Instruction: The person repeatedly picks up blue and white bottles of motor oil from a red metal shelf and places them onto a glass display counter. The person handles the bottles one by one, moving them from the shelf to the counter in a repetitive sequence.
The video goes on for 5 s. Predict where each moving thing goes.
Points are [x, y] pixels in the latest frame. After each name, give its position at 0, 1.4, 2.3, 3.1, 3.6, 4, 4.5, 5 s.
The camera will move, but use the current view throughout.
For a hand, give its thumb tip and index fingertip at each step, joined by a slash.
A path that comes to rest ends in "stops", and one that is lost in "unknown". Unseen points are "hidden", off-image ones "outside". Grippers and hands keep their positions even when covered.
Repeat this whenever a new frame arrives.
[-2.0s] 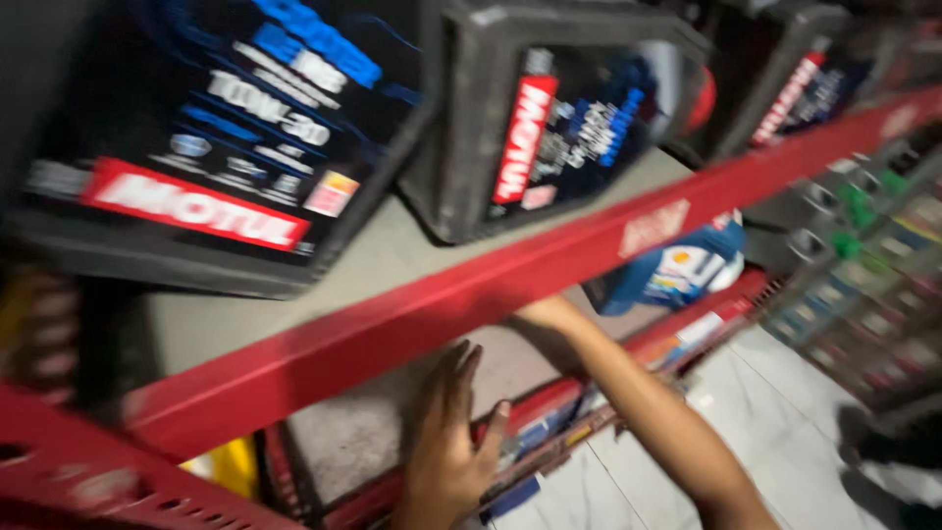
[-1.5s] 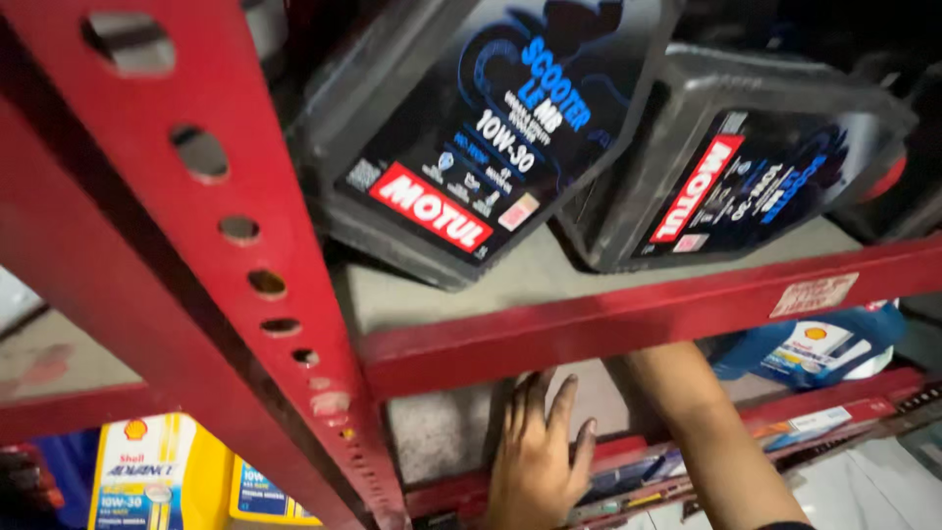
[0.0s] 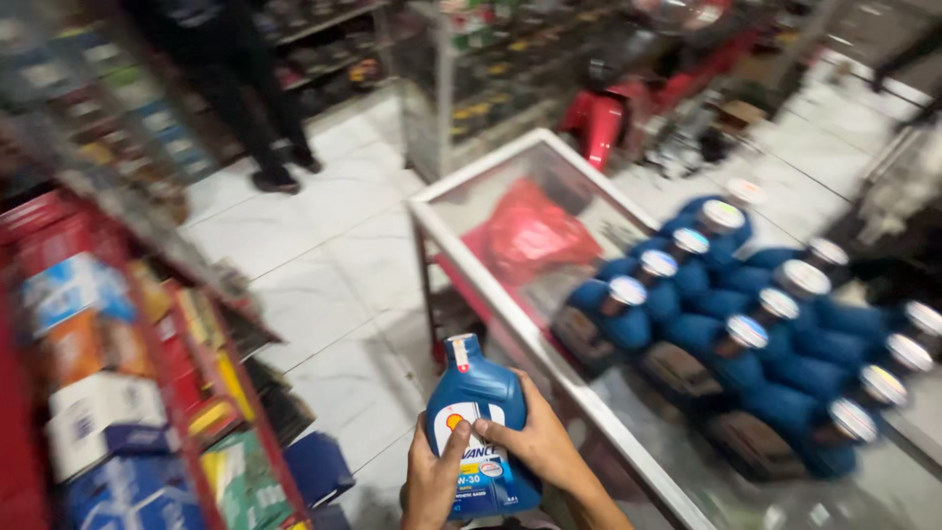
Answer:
blue Shell oil bottle: [475, 434] [660, 390] stops
blue Shell oil bottle: outside outside outside outside [68, 336] [346, 334] [465, 386] [653, 497]
left hand: [463, 424]/[457, 409] [615, 455]/[619, 429] [157, 421]/[108, 409] outside [72, 440]/outside [341, 357]/[336, 345] [446, 401]/[451, 356] [629, 501]/[624, 433]
right hand: [478, 427]/[492, 374] [643, 461]/[690, 462] [214, 352]/[205, 344] outside [74, 286]/[62, 289] [355, 291]/[355, 292] [502, 363]/[478, 353] [653, 521]/[688, 489]

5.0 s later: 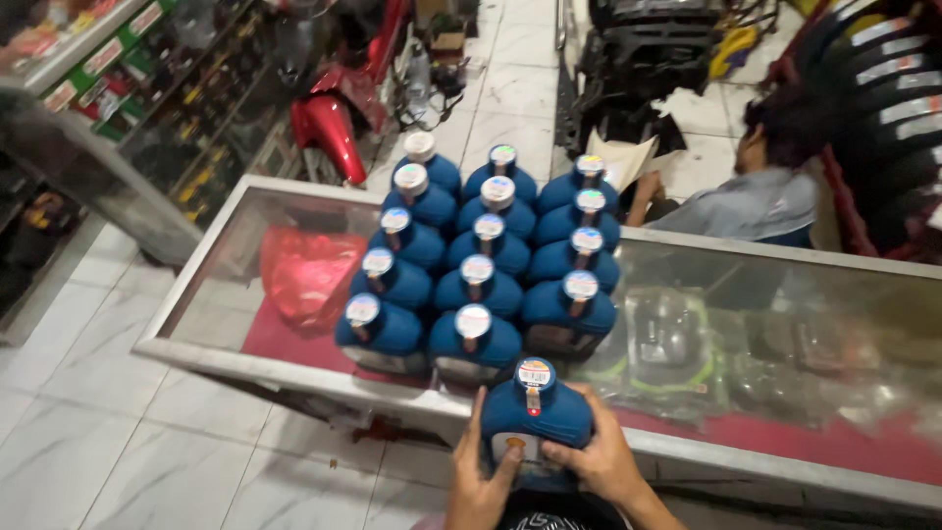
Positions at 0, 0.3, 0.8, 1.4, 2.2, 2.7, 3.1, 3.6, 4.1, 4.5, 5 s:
blue Shell oil bottle: [536, 423] [576, 386] [568, 365] stops
blue Shell oil bottle: outside outside outside outside outside outside outside outside [382, 475] [628, 470] [695, 432]
left hand: [517, 447]/[481, 393] [564, 455]/[537, 401] [551, 464]/[545, 419] [281, 472]/[272, 448] outside outside outside outside [373, 500]/[352, 450] [628, 498]/[601, 429] [680, 479]/[648, 403]
right hand: [541, 448]/[553, 393] [578, 417]/[601, 360] [591, 423]/[620, 383] [350, 489]/[349, 442] outside outside outside outside/[124, 502] [403, 509]/[411, 423] [634, 497]/[646, 424] [706, 427]/[729, 379]

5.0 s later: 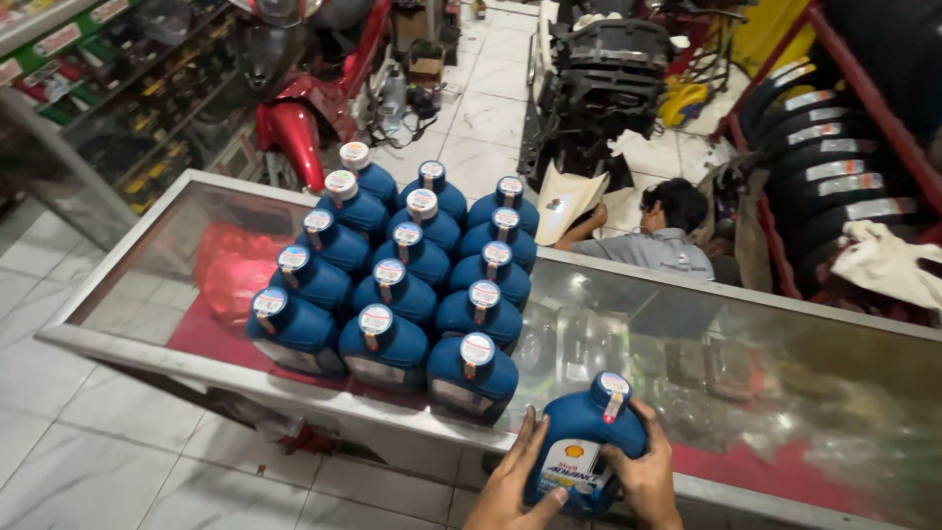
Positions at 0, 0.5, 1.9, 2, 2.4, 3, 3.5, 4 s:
blue Shell oil bottle: [586, 449] [562, 338] hidden hidden hidden hidden hidden hidden
white coolant bottle with red cap: outside outside outside outside outside outside outside [57, 392]
left hand: [563, 493]/[544, 419] [538, 505]/[528, 454] outside outside outside unknown
right hand: [600, 445]/[625, 400] [567, 356]/[598, 311] outside outside unknown

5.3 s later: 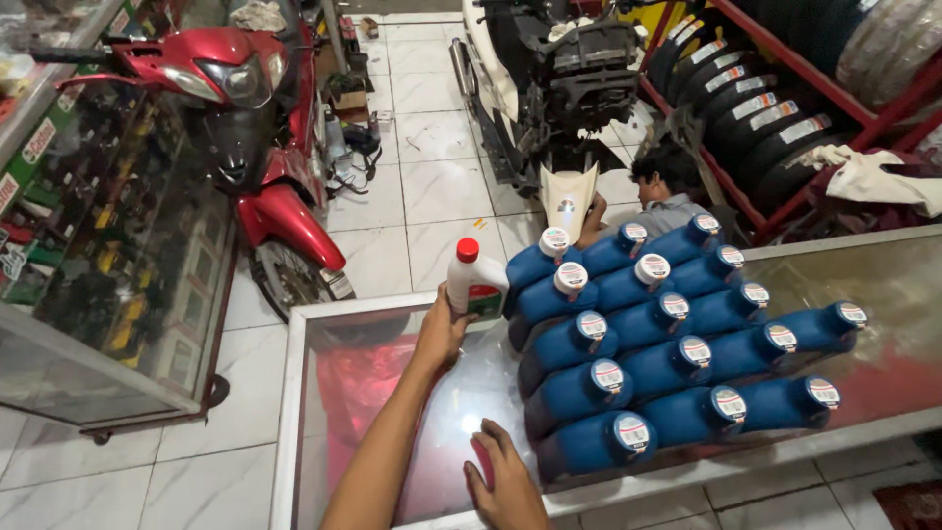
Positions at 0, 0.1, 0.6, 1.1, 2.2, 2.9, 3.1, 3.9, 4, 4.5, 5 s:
white coolant bottle with red cap: hidden hidden hidden hidden hidden outside outside [461, 374] [466, 355] [461, 313] [462, 306]
left hand: [473, 317]/[456, 286] [475, 314]/[456, 283] [463, 380]/[429, 343] outside unknown
right hand: [467, 468]/[476, 437] [466, 467]/[474, 435] [441, 439]/[443, 415] outside unknown

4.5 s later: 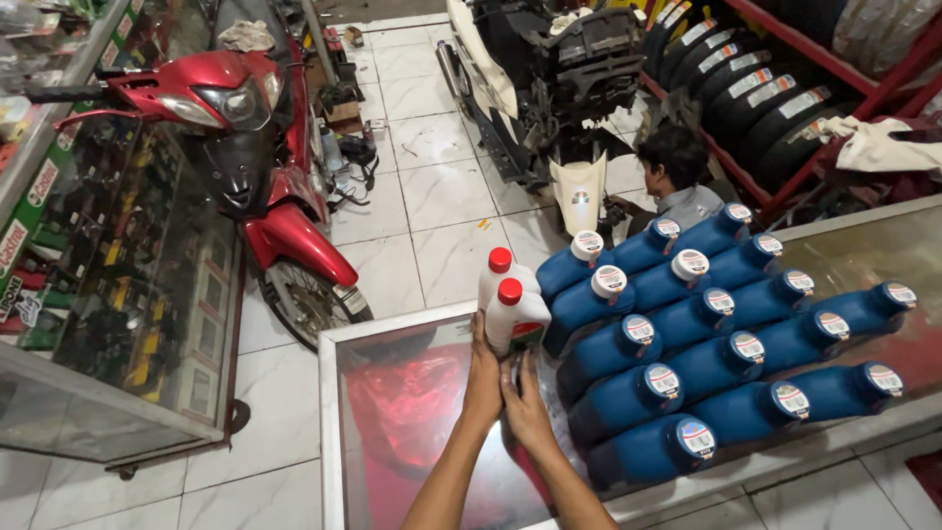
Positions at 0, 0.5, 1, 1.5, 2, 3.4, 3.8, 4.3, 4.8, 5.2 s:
white coolant bottle with red cap: [517, 318] [511, 344] stops
left hand: [511, 355]/[476, 312] [508, 368]/[458, 322] [444, 464]/[420, 442] outside outside unknown
right hand: [504, 373]/[528, 345] [488, 394]/[509, 367] [438, 462]/[438, 418] [336, 503]/[330, 468] outside unknown

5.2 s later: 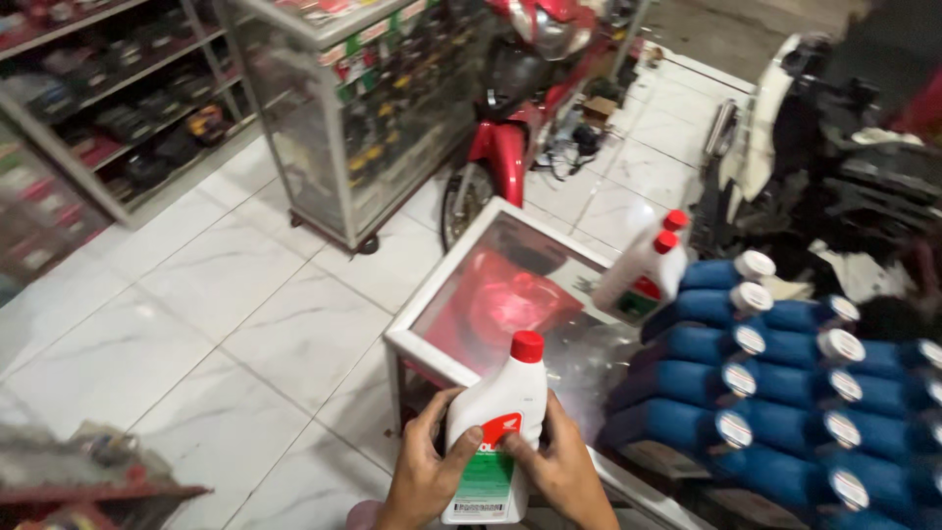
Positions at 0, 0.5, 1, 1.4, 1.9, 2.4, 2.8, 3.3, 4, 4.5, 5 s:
white coolant bottle with red cap: [495, 437] [560, 402] [569, 388] [569, 357] [614, 333] [620, 324] [624, 310] hidden hidden hidden hidden
left hand: [483, 429]/[478, 395] [551, 417]/[553, 373] [541, 392]/[551, 346] [552, 391]/[574, 333] [591, 346]/[592, 298] [595, 345]/[584, 292] [529, 389]/[522, 354] [350, 413]/[340, 400] outside outside outside
right hand: [509, 434]/[519, 389] [558, 426]/[591, 394] [551, 415]/[597, 401] [529, 405]/[567, 380] [542, 375]/[586, 358] [551, 385]/[587, 364] [527, 376]/[552, 346] [376, 372]/[369, 350] outside outside outside

